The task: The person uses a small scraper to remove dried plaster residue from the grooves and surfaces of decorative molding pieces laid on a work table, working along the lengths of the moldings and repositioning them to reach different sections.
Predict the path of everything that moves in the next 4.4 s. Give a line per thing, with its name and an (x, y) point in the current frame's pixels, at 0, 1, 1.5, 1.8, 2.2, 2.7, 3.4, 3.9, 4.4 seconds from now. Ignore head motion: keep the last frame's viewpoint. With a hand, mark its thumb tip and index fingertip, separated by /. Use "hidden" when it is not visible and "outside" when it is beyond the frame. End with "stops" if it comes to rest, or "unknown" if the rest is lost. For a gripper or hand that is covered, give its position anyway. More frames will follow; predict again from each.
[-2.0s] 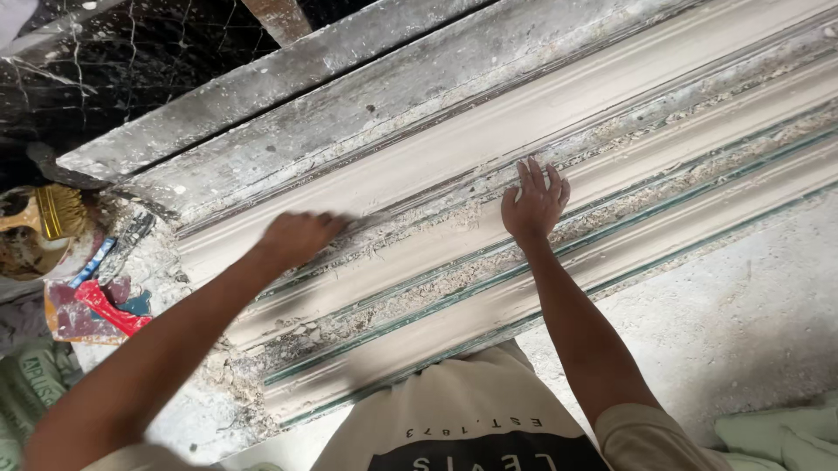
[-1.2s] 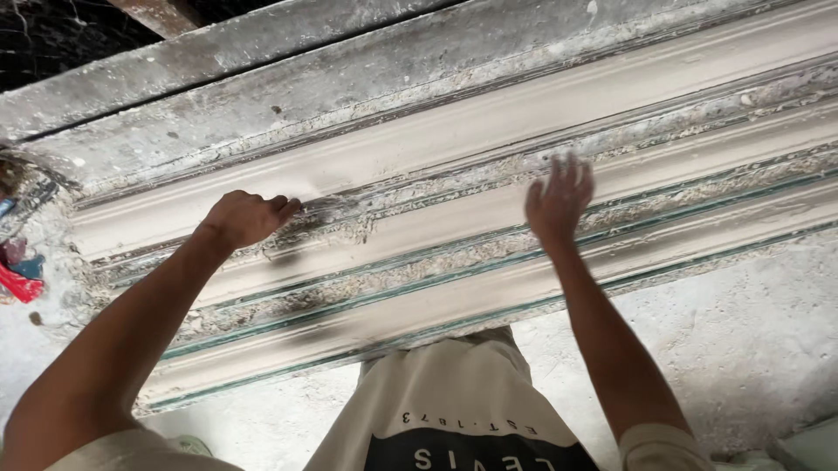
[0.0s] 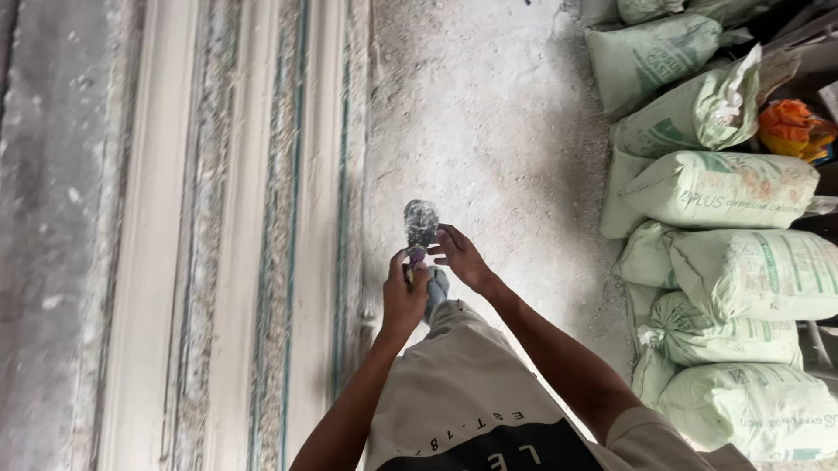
small metal scraper with purple handle: (419, 235) (290, 318) outside outside outside (180, 429) (200, 405) (198, 369) (167, 440)
left hand: (422, 265)/(410, 251) (309, 344)/(292, 335) outside outside outside (183, 457)/(181, 435) (199, 429)/(200, 424) (196, 390)/(199, 386) (163, 457)/(171, 446)
right hand: (442, 234)/(435, 229) (338, 290)/(343, 286) (202, 357)/(185, 335) (221, 349)/(197, 331) (227, 346)/(198, 330) (223, 351)/(194, 335) (222, 352)/(191, 337) (217, 358)/(199, 338) (218, 359)/(196, 340)

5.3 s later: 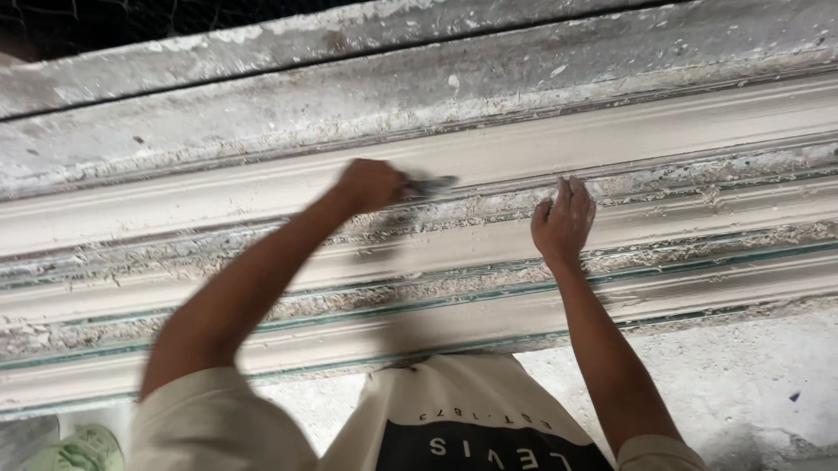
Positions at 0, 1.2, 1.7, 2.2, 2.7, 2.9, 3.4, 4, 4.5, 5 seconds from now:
small metal scraper with purple handle: (422, 186) (411, 205) (413, 206) (428, 200) (452, 182) (454, 173) (446, 180) (476, 183) (570, 181) (484, 198)
left hand: (410, 195)/(392, 194) (371, 206)/(402, 195) (377, 214)/(406, 206) (405, 202)/(423, 194) (443, 189)/(431, 185) (452, 180)/(441, 177) (441, 184)/(432, 179) (463, 191)/(464, 183) (548, 183)/(559, 178) (454, 209)/(481, 196)
right hand: (545, 199)/(561, 174) (550, 204)/(553, 183) (551, 202)/(555, 189) (546, 204)/(553, 189) (625, 192)/(637, 172) (660, 183)/(677, 159) (652, 191)/(665, 166) (657, 189)/(670, 163) (665, 186)/(677, 159) (665, 191)/(671, 164)

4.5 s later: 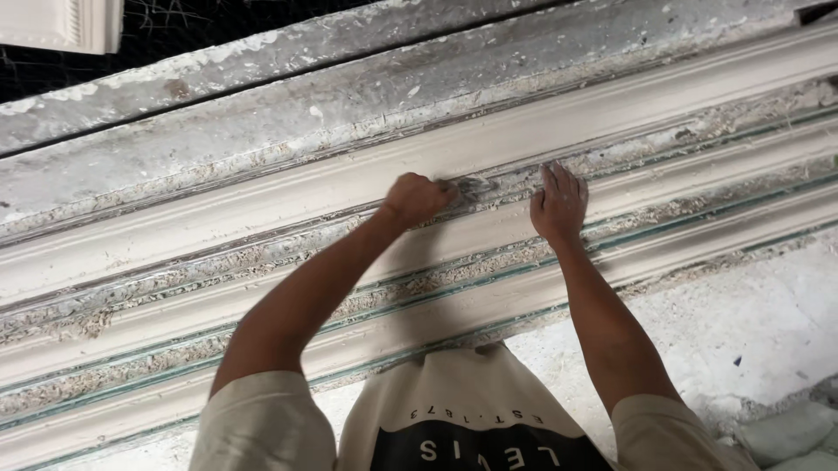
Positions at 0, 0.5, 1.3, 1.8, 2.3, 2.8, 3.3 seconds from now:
small metal scraper with purple handle: (460, 190) (375, 217) (491, 173) (467, 185) (408, 177) (469, 162) (527, 156)
left hand: (439, 194)/(449, 188) (348, 231)/(372, 215) (475, 178)/(465, 185) (445, 194)/(441, 195) (410, 182)/(405, 179) (463, 170)/(457, 168) (518, 164)/(507, 161)
right hand: (539, 184)/(544, 158) (541, 189)/(541, 164) (541, 187)/(543, 162) (537, 189)/(545, 165) (532, 187)/(541, 166) (600, 163)/(624, 133) (626, 162)/(629, 141)

